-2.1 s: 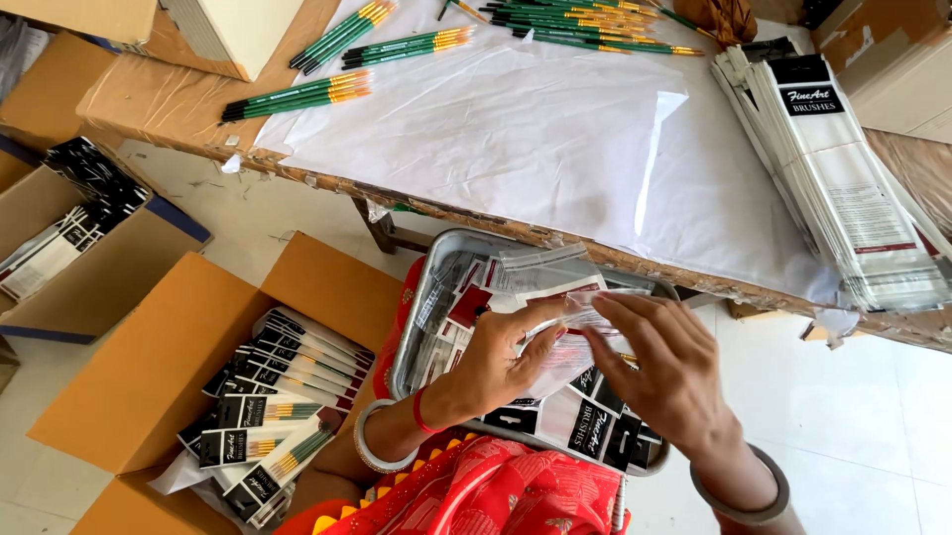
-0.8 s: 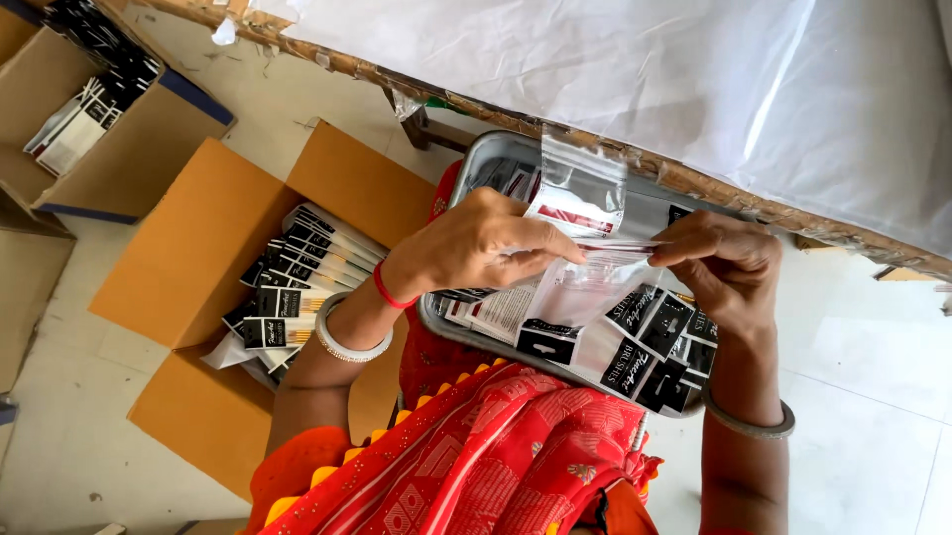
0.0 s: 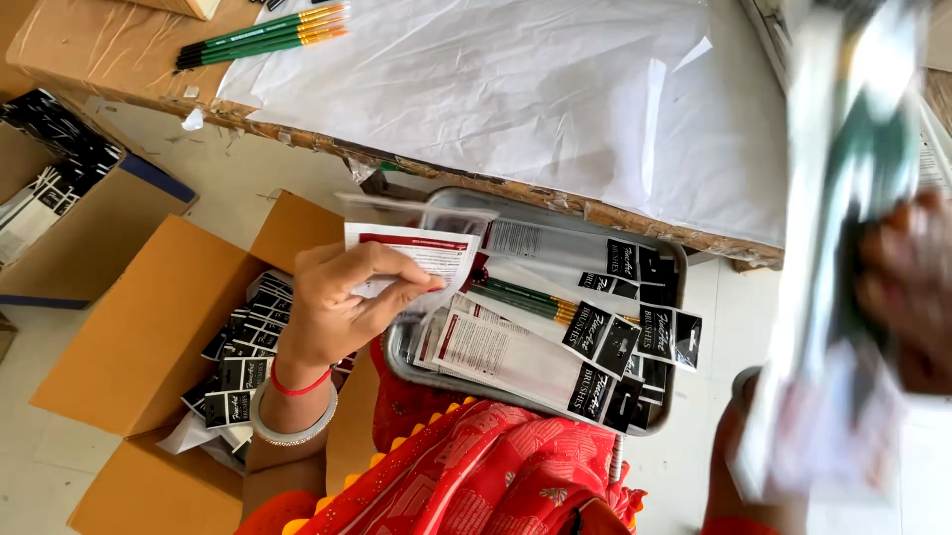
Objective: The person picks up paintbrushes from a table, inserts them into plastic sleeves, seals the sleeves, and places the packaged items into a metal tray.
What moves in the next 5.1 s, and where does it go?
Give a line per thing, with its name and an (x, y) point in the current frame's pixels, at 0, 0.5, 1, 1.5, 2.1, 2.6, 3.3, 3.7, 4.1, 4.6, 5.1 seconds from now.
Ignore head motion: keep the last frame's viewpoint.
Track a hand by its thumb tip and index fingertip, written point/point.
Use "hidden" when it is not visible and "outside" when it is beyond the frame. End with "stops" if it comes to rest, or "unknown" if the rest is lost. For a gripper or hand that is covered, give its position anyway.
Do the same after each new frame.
clear printed brush sleeve: (840, 245) (672, 130) (672, 130) (672, 130) (672, 130) (672, 130) (672, 130) (672, 130) (672, 130) hidden hidden
clear printed brush sleeve: (414, 260) (427, 264) (387, 267) (363, 270) (532, 307) (441, 224) (414, 182) (397, 146) (410, 156) (443, 183) (463, 187)
packet of green paintbrushes: (573, 312) (571, 317) (571, 311) (619, 300) (659, 84) (659, 84) (659, 84) (659, 84) (659, 84) hidden hidden
packet of green paintbrushes: hidden hidden hidden hidden (585, 337) (585, 337) (595, 312) (734, 260) (645, 70) (661, 90) (661, 90)
bunch of green paintbrushes: (260, 39) (260, 39) (260, 39) (260, 39) (260, 39) (260, 39) (260, 39) (260, 39) (260, 39) (260, 39) (208, 4)
left hand: (434, 282)/(421, 275) (444, 283)/(432, 242) (412, 281)/(394, 237) (376, 265)/(351, 216) (541, 310)/(550, 262) (419, 206)/(418, 194) (388, 120)/(379, 117) (389, 121)/(387, 115) (409, 140)/(403, 128) (446, 159)/(457, 141) (458, 150)/(466, 121)
right hand: (813, 301)/(819, 272) (529, 326)/(545, 301) (542, 323)/(537, 299) (652, 275)/(629, 257) (594, 257)/(576, 277) (472, 286)/(473, 273) (581, 314)/(562, 301) (694, 276)/(694, 251) (664, 109)/(630, 77) (273, 25)/(251, 11) (231, 17)/(219, 1)

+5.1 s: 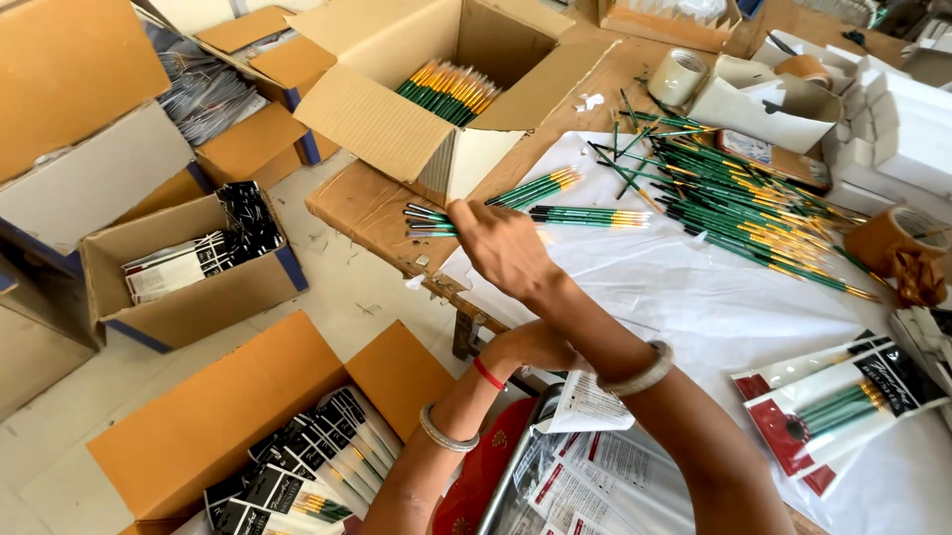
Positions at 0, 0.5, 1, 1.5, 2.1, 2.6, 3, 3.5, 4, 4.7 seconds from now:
clear printed brush sleeve: (591, 401) (601, 380) (664, 479) outside outside outside outside outside outside (794, 414)
bunch of green paintbrushes: (469, 223) (831, 389) (788, 450) hidden hidden hidden hidden hidden hidden (801, 414)
metal tray: (602, 483) (602, 483) (602, 483) (602, 483) (602, 483) (602, 483) (602, 483) (602, 483) (602, 483) outside
left hand: (597, 370)/(609, 345) (609, 399)/(617, 376) (666, 502)/(694, 474) outside outside outside outside outside outside (490, 482)/(491, 456)
right hand: (477, 232)/(475, 222) (793, 367)/(770, 411) (807, 429)/(781, 418) outside/(691, 509) outside outside outside outside outside (827, 508)/(845, 475)

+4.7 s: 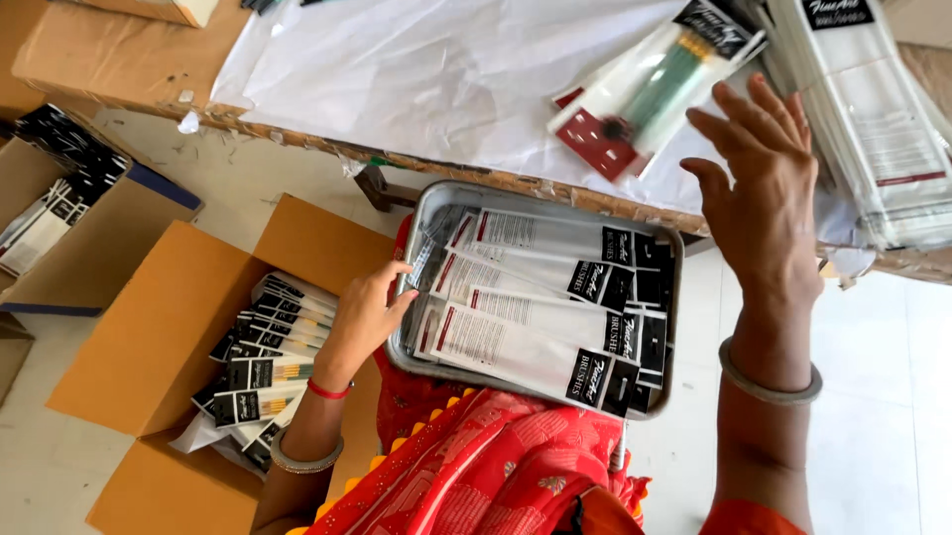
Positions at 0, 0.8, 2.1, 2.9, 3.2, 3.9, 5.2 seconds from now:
clear printed brush sleeve: (659, 89) outside stops
clear printed brush sleeve: (875, 104) (875, 104) (838, 115) (908, 109) (920, 101) (914, 91) outside
clear printed brush sleeve: hidden hidden hidden hidden (834, 46) (842, 8) outside
bunch of green paintbrushes: (665, 86) outside stops
left hand: (415, 295)/(410, 274) (399, 312)/(385, 300) outside outside outside outside outside
right hand: (689, 166)/(697, 121) (688, 317)/(696, 305) (854, 278)/(872, 264) (925, 62)/(901, 66) (942, 65)/(908, 61) (910, 60)/(893, 59) (839, 114)/outside

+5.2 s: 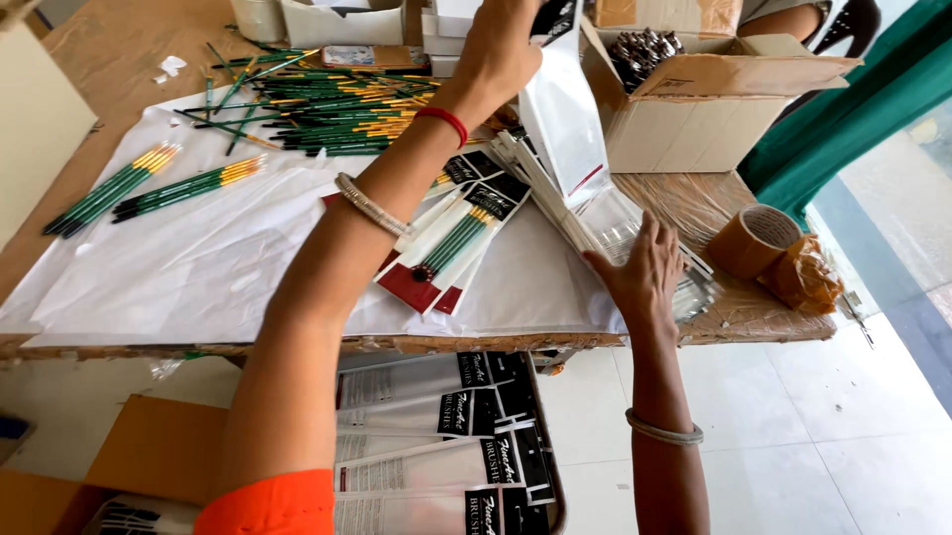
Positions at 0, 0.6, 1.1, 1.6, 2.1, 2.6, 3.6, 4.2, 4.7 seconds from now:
clear printed brush sleeve: (565, 126) (371, 336) (243, 484) (261, 515) (281, 374) (259, 344) (295, 349) (305, 387) (267, 407)
clear printed brush sleeve: (573, 149) (393, 325) (244, 475) (260, 506) (280, 369) (256, 339) (297, 354) (306, 393) (266, 416)
bunch of green paintbrushes: (189, 187) (189, 187) (189, 187) (189, 187) (189, 187) (198, 205) (309, 270) (338, 261) hidden
left hand: (528, 40)/(537, 27) (228, 410)/(197, 342) (226, 473)/(163, 440) (249, 480)/(235, 442) (236, 321)/(244, 309) (243, 327)/(253, 305) (282, 364)/(285, 342) (284, 374)/(297, 360) (282, 387)/(270, 372)
right hand: (578, 258)/(643, 215) (409, 329)/(425, 286) (286, 497)/(272, 428) (231, 401)/(257, 421) (199, 196)/(190, 192) (186, 218)/(175, 200) (279, 256)/(301, 293) (292, 241)/(313, 290) (269, 307)/(272, 272)

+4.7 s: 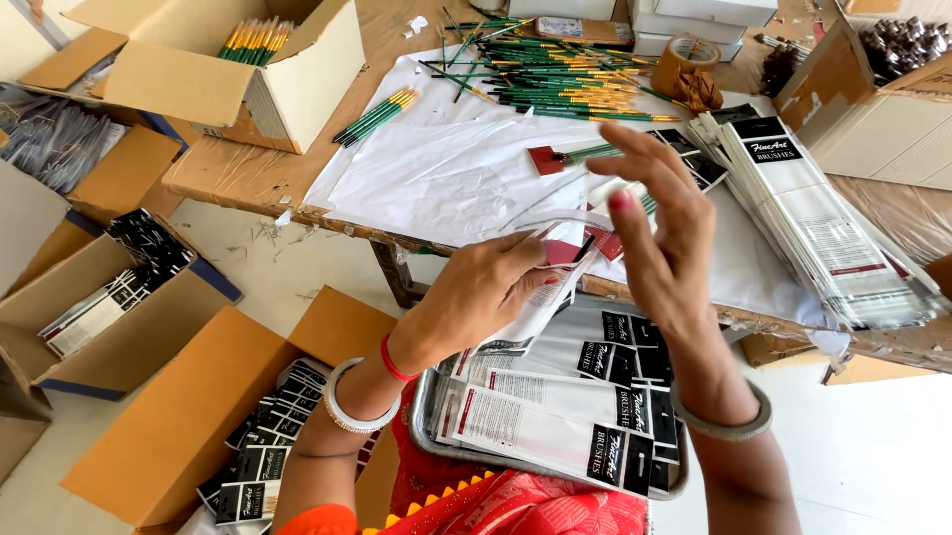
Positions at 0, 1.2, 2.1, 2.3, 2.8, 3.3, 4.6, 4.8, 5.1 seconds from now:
clear printed brush sleeve: (538, 290) (577, 404) (592, 412) (575, 412) (568, 419) (562, 420) (657, 209) stops
clear printed brush sleeve: (535, 297) (542, 362) (611, 344) (599, 339) (562, 338) (583, 331) (505, 324) (481, 254) (469, 246)
left hand: (554, 277)/(548, 261) (568, 357)/(581, 341) (599, 376)/(625, 355) (585, 363)/(610, 339) (571, 365)/(580, 354) (558, 376)/(558, 362) (489, 305)/(490, 284) (455, 224)/(456, 222) (460, 229)/(458, 218)
right hand: (617, 191)/(604, 168) (589, 414)/(572, 422) (720, 354)/(716, 339) (767, 393)/(756, 374) (639, 381)/(643, 381) (622, 386)/(624, 377) (488, 239)/(491, 257) (438, 135)/(435, 135) (400, 128)/(381, 115)

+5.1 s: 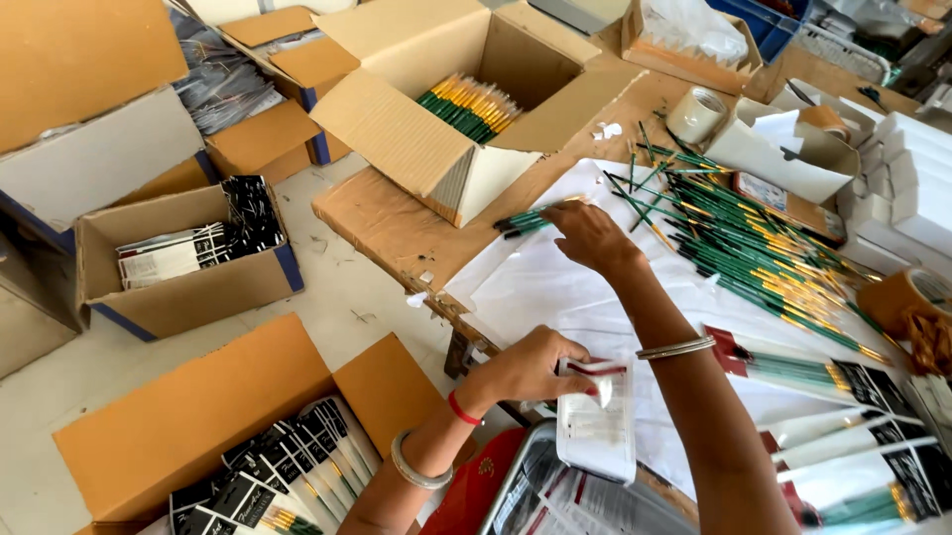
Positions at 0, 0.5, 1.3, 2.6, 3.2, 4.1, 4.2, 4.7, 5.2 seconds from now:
clear printed brush sleeve: (595, 419) (589, 417) (671, 534) outside outside outside outside outside outside
bunch of green paintbrushes: (538, 218) (550, 204) outside hidden hidden hidden hidden hidden hidden
left hand: (595, 398)/(592, 376) (589, 403)/(582, 388) outside/(683, 527) outside outside outside outside outside outside
right hand: (559, 240)/(547, 220) (556, 208)/(553, 197) outside outside outside outside outside outside outside

